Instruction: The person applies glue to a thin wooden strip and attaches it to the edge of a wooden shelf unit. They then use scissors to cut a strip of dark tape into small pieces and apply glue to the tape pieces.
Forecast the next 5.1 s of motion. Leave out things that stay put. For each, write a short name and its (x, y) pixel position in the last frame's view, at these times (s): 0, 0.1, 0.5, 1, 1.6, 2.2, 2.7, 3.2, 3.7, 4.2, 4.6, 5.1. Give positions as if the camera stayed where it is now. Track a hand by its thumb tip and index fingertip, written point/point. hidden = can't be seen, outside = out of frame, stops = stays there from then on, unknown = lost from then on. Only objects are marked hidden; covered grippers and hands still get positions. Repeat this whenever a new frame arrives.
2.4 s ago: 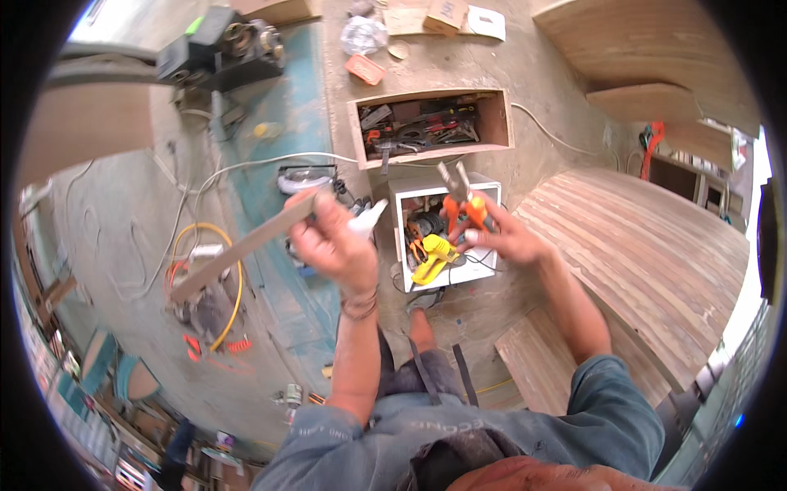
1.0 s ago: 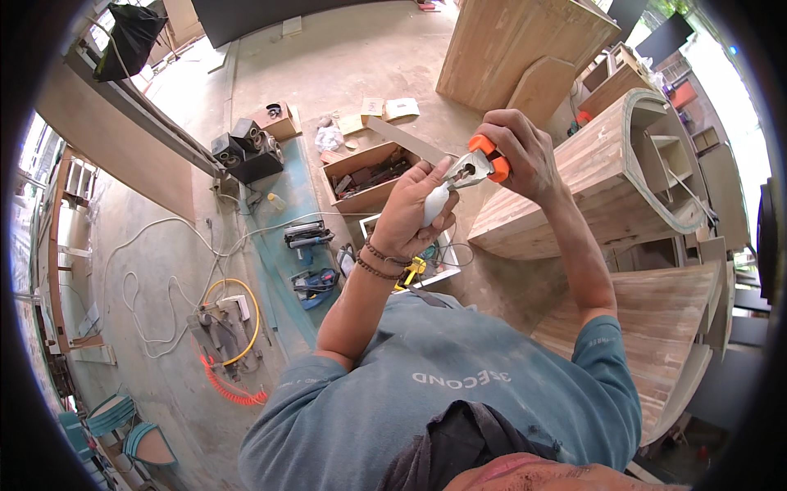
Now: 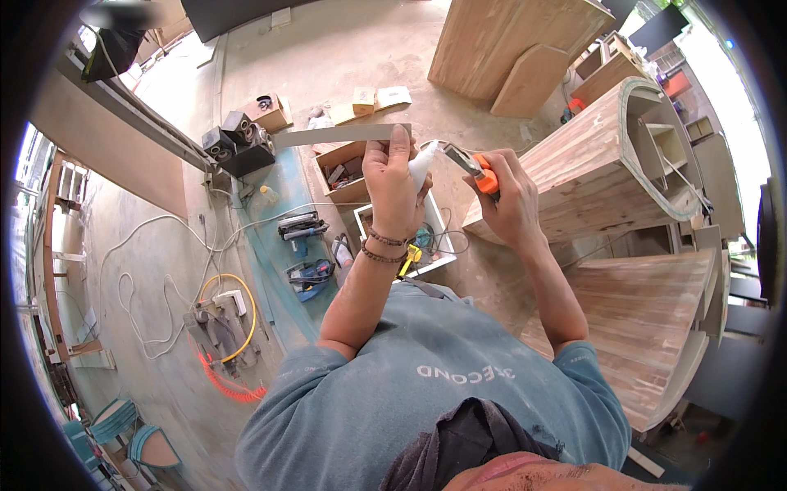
thin wooden strip: (342, 134) (341, 137) (332, 132) (325, 135) (362, 138) (355, 132) (386, 132) (357, 126) (366, 127) (354, 125) (314, 137) (296, 156)
small white glue bottle: (421, 166) (418, 165) (412, 166) (417, 169) (409, 182) (413, 178) (419, 183) (412, 178) (410, 184) (398, 203) (350, 188) (310, 186)
orange-handled pliers: (480, 172) (479, 176) (477, 170) (479, 169) (478, 164) (474, 168) (485, 173) (479, 175) (480, 174) (491, 198) (445, 246) (384, 250)
left hand: (397, 127)/(406, 135) (392, 126)/(402, 135) (385, 122)/(398, 135) (386, 123)/(397, 135) (398, 139)/(413, 143) (400, 134)/(409, 141) (417, 141)/(432, 146) (400, 132)/(410, 140) (404, 137)/(416, 143) (397, 152)/(406, 150) (345, 154)/(355, 150) (309, 170)/(311, 174)
right hand: (471, 178)/(483, 162) (471, 184)/(482, 167) (485, 188)/(479, 148) (489, 182)/(483, 152) (467, 185)/(473, 163) (486, 178)/(483, 151) (491, 178)/(493, 158) (484, 187)/(481, 158) (491, 179)/(492, 159) (473, 218)/(483, 212) (434, 248)/(440, 252) (380, 256)/(386, 264)

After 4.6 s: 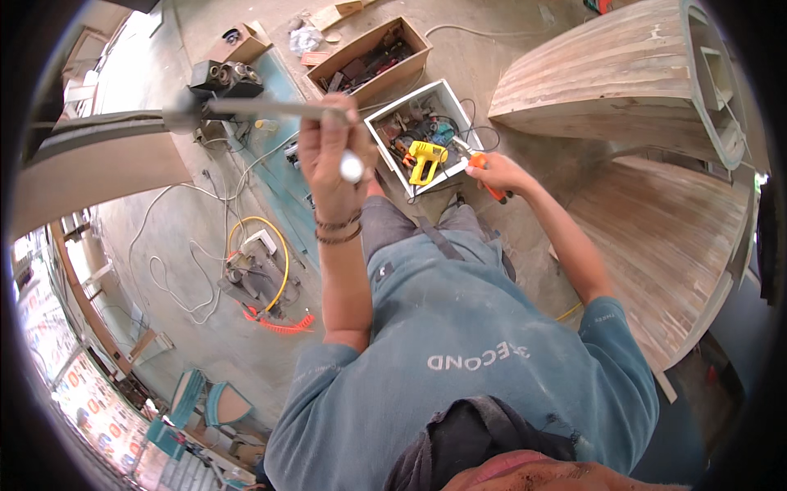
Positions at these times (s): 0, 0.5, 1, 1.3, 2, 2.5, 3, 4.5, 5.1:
thin wooden strip: (273, 109) (274, 101) (319, 85) (355, 86) (665, 331) (655, 392) (661, 400) (682, 387) (688, 388)
small white glue bottle: (350, 167) (302, 133) (336, 116) (386, 131) (639, 381) (619, 425) (633, 432) (667, 406) (675, 403)
orange-handled pliers: (481, 168) (406, 158) (400, 145) (418, 100) hidden hidden hidden hidden hidden
left hand: (328, 117)/(342, 107) (295, 111)/(299, 115) (336, 99)/(339, 102) (383, 99)/(390, 106) (652, 348)/(651, 349) (636, 409)/(634, 408) (643, 423)/(644, 421) (674, 399)/(673, 397) (687, 389)/(691, 389)
right hand: (467, 171)/(474, 172) (403, 165)/(411, 171) (383, 152)/(384, 155) (400, 142)/(404, 127) (636, 379)/(646, 372) (627, 412)/(633, 419) (640, 423)/(640, 425) (671, 399)/(672, 401) (678, 399)/(677, 396)

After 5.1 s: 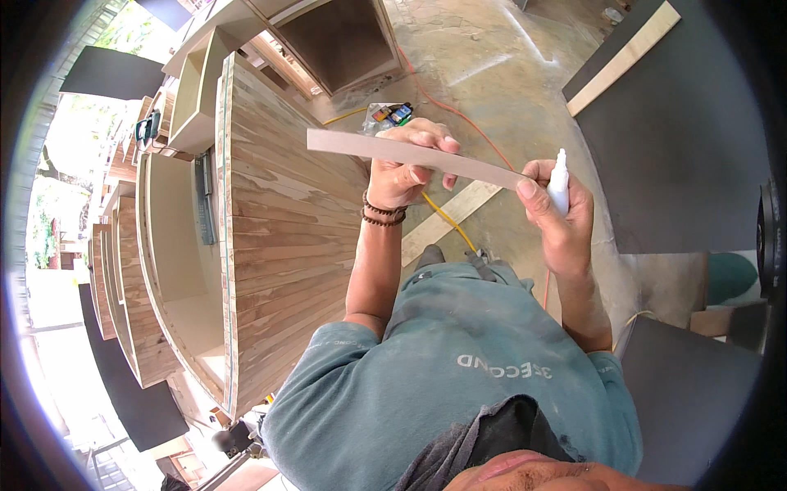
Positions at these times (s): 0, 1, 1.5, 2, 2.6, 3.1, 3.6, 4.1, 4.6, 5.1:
thin wooden strip: (421, 156) (464, 146) (460, 149) (447, 195) (445, 209) (443, 233) (455, 252) (458, 258) stops
small white glue bottle: (558, 187) (555, 195) (561, 196) (565, 196) (562, 229) (578, 224) (586, 216) (574, 217) stops
left hand: (409, 182)/(423, 134) (503, 148)/(512, 158) (517, 173)/(518, 166) (508, 219)/(520, 190) (505, 227)/(510, 197) (506, 228)/(522, 209) (503, 234)/(527, 218) (509, 238)/(532, 224) stops
right hand: (523, 182)/(519, 179) (528, 177)/(534, 164) (528, 180)/(536, 172) (531, 200)/(532, 193) (524, 220)/(536, 193) (535, 224)/(546, 193) (574, 227)/(571, 193) (574, 231)/(571, 198) (577, 224)/(568, 200) (582, 222)/(573, 197)

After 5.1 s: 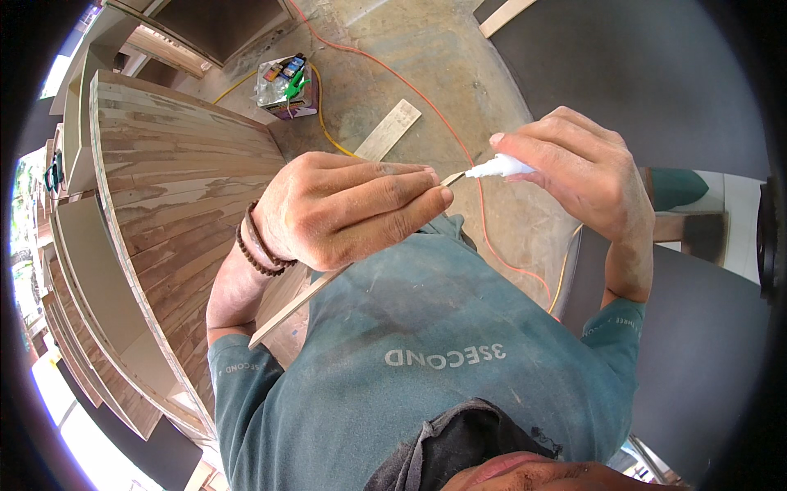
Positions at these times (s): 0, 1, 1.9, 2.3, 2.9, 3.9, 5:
thin wooden strip: (350, 261) (397, 170) (433, 103) (420, 87) (251, 25) (152, 26) (160, 18)
small white glue bottle: (503, 166) (472, 202) (489, 151) (482, 126) (303, 1) (176, 7) outside
left hand: (416, 214)/(444, 190) (436, 168)/(433, 156) (422, 125)/(408, 113) (406, 110)/(393, 99) (240, 63)/(231, 47) (158, 50)/(145, 44) (167, 39)/(154, 33)
right hand: (514, 174)/(499, 146) (398, 191)/(449, 178) (450, 117)/(476, 118) (429, 108)/(466, 99) (292, 29)/(296, 11) (186, 10)/(168, 10) outside

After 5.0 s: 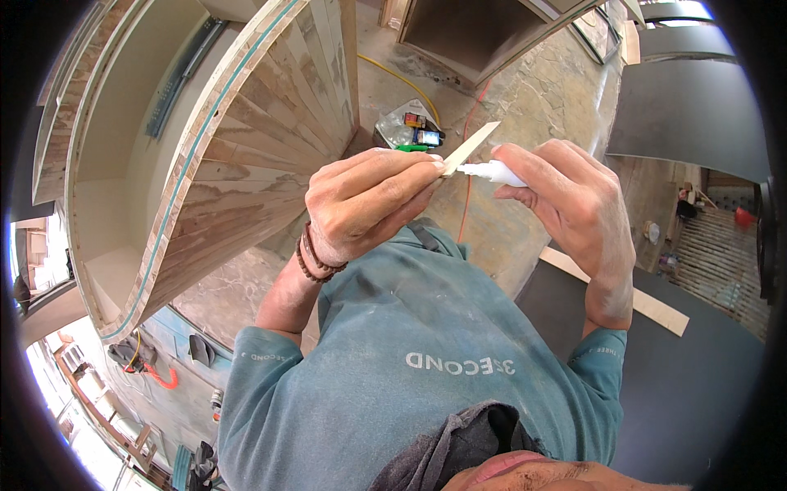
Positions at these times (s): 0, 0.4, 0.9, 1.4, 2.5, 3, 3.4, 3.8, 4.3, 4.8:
thin wooden strip: (462, 151) (465, 142) (465, 65) (499, 40) outside stops
small white glue bottle: (498, 173) (503, 166) (530, 119) (534, 76) outside stops
left hand: (430, 186)/(438, 166) (427, 181)/(433, 159) (409, 122)/(410, 110) (441, 110)/(433, 105) outside outside outside stops
right hand: (503, 194)/(502, 156) (505, 186)/(510, 147) (498, 108)/(488, 112) (513, 55)/(482, 50) outside outside stops

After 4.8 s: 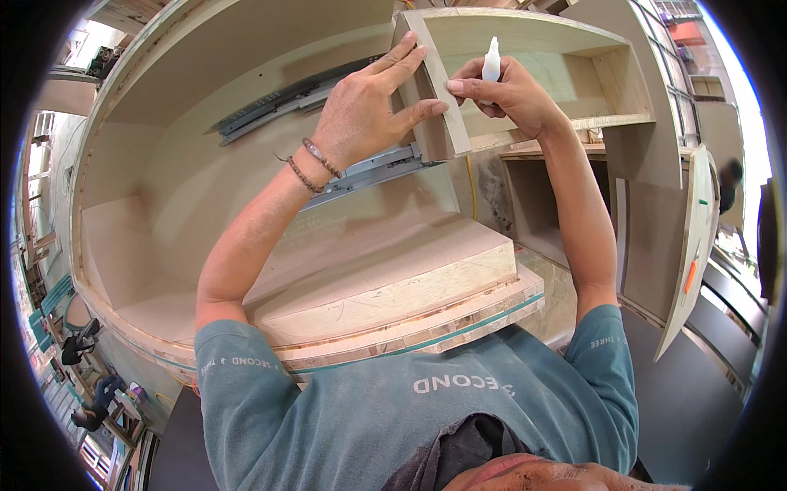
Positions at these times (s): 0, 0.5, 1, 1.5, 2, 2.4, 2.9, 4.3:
small white glue bottle: (491, 68) (485, 68) (484, 67) (483, 66) (482, 67) (528, 102) (497, 161) (456, 32)
left hand: (441, 113)/(421, 54) (432, 116)/(415, 54) (431, 116)/(411, 54) (431, 114)/(410, 54) (441, 139)/(419, 58) stops
right hand: (454, 87)/(455, 91) (443, 86)/(449, 92) (445, 88)/(448, 93) (442, 87)/(444, 91) (440, 88)/(441, 91) (497, 112)/(505, 91) (490, 179)/(500, 157) (453, 38)/(461, 26)

